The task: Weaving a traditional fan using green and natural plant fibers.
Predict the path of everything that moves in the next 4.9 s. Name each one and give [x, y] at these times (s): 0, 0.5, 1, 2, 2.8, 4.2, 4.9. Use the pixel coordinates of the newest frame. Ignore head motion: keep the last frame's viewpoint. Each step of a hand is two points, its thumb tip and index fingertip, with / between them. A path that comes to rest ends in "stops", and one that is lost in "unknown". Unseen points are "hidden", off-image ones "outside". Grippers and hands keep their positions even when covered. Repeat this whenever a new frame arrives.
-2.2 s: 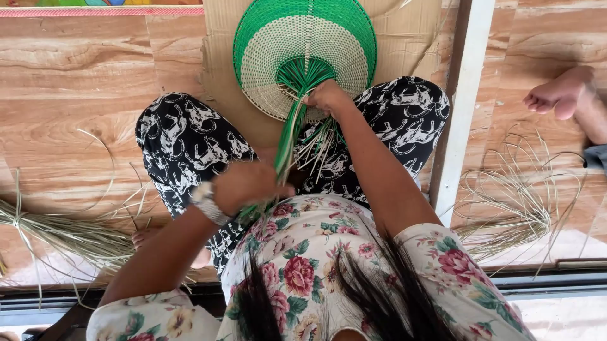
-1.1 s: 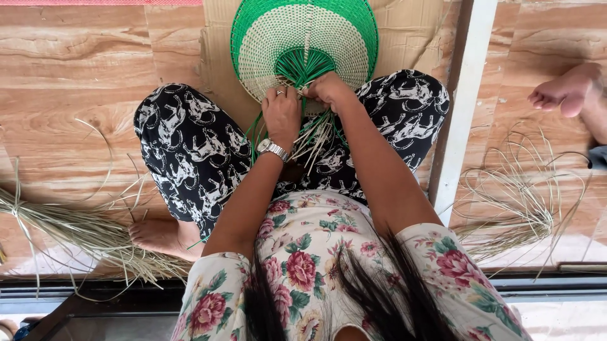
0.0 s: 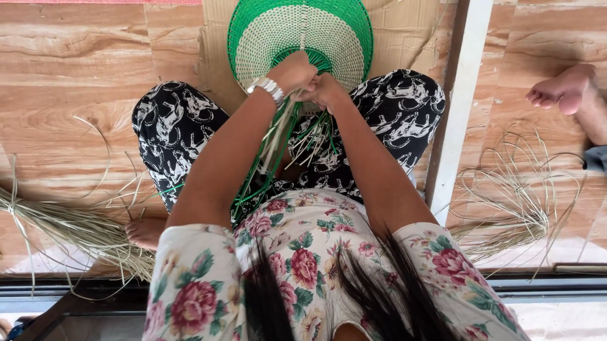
left hand: [310, 75]/[309, 85] [291, 90]/[291, 84] [296, 111]/[299, 113] [280, 119]/[284, 116] [283, 92]/[281, 102] [305, 123]/[312, 129] [286, 102]/[286, 98]
right hand: [295, 98]/[308, 96] [300, 86]/[312, 95] [293, 89]/[309, 94] [291, 92]/[311, 93] [287, 93]/[308, 93] [290, 96]/[299, 104] [290, 107]/[304, 103]

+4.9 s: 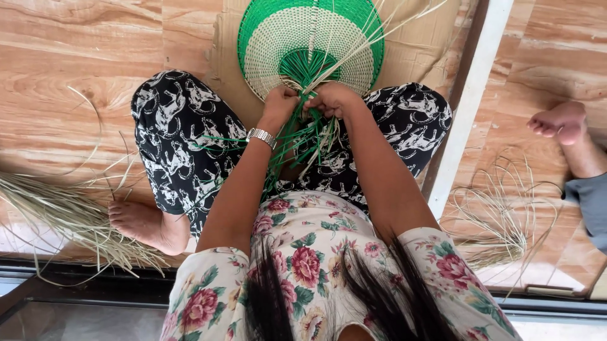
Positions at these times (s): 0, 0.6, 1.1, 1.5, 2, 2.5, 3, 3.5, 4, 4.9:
green and cream woven fan with loose strands: [310, 56] [308, 55] [310, 54] [311, 54] [315, 54] [314, 54] [317, 52] [315, 53] [318, 57] [326, 59]
left hand: [296, 101]/[295, 96] [299, 97]/[300, 93] [303, 92]/[302, 93] [305, 88]/[300, 91] [308, 68]/[302, 82] [302, 95]/[299, 98] [314, 94]/[308, 98] [307, 92]/[305, 97] [307, 99]/[307, 108] [325, 111]/[317, 117]
right hand: [303, 106]/[318, 103] [304, 103]/[318, 97] [307, 102]/[320, 95] [308, 99]/[316, 96] [311, 100]/[315, 103] [312, 103]/[315, 105] [316, 98]/[322, 100] [315, 105]/[322, 106] [317, 105]/[323, 105] [324, 113]/[330, 113]

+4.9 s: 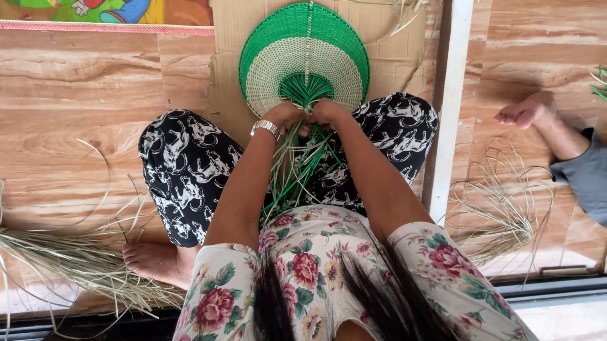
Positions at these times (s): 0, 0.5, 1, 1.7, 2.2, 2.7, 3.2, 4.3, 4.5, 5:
left hand: [311, 121]/[305, 128] [297, 114]/[296, 122] [297, 116]/[297, 120] [295, 113]/[297, 118] [296, 112]/[296, 117] [293, 114]/[294, 117] [291, 116]/[291, 115] [291, 120]/[286, 121] [291, 121]/[286, 123] [295, 117]/[294, 122]
right hand: [311, 124]/[317, 124] [304, 122]/[312, 124] [310, 121]/[315, 130] [299, 122]/[312, 121] [300, 122]/[305, 120] [302, 118]/[306, 118] [301, 118]/[304, 124] stops

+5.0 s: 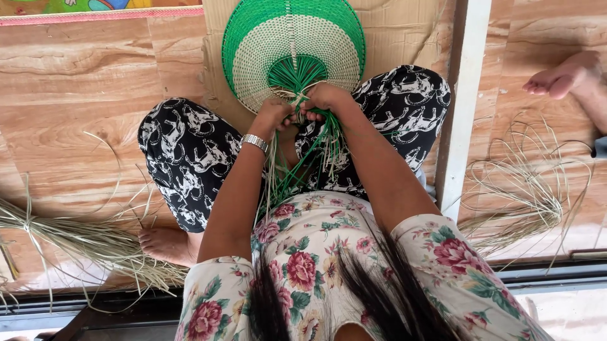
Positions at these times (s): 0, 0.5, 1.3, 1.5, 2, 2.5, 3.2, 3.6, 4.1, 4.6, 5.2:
right hand: [303, 107]/[304, 111] [305, 109]/[307, 113] [300, 110]/[303, 115] [304, 110]/[306, 115] [302, 102]/[304, 98] [306, 102]/[307, 101] [306, 107]/[308, 101] [308, 104]/[305, 95] [313, 104]/[310, 103] stops

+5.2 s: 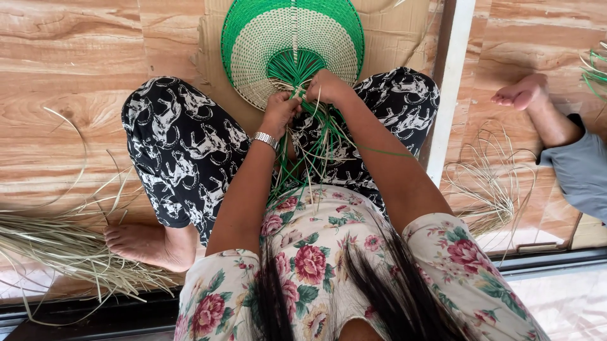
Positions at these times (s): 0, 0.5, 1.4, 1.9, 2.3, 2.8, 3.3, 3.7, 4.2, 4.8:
green and cream woven fan with loose strands: [293, 54] [294, 54] [293, 54] [295, 54] [297, 54] [301, 54] [302, 51] [302, 52] [306, 54] [310, 54]
left hand: [300, 99]/[300, 100] [298, 100]/[301, 99] [298, 91]/[301, 98] [295, 94]/[295, 99] [298, 92]/[297, 98] [305, 90]/[304, 98] [307, 89]/[303, 97] [311, 96]/[304, 97] stops
right hand: [305, 98]/[307, 97] [312, 106]/[320, 103] [314, 84]/[314, 79] [306, 93]/[305, 94] [310, 94]/[312, 98] [321, 102]/[325, 107] [312, 106]/[306, 113] [299, 115]/[295, 122] [298, 89]/[306, 95] [317, 91]/[331, 114]

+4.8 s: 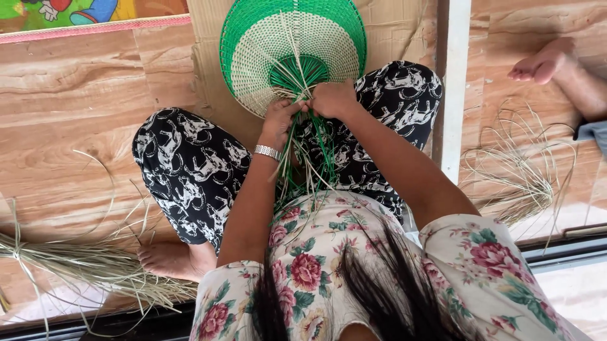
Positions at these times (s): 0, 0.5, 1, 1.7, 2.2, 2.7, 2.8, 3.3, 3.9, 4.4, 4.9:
green and cream woven fan with loose strands: [295, 60] [289, 58] [290, 60] [292, 60] [293, 61] [290, 62] [288, 62] [292, 56] [296, 42] [295, 50] [287, 46]
left hand: [303, 102]/[303, 105] [296, 102]/[299, 106] [297, 101]/[297, 103] [295, 103]/[294, 103] [300, 102]/[298, 105] [297, 103]/[297, 104] [296, 103]/[296, 103] [297, 115]/[296, 119] [296, 96]/[290, 98] [148, 146]/[143, 150] [302, 94]/[301, 85]
right hand: [305, 97]/[322, 117] [355, 9]/[359, 15] [300, 101]/[303, 101] [303, 111]/[303, 106] [305, 108]/[307, 104] [300, 107]/[308, 110] [296, 104]/[302, 110] [298, 104]/[309, 109] [304, 83]/[309, 91] [304, 96]/[304, 96] [300, 90]/[296, 91]

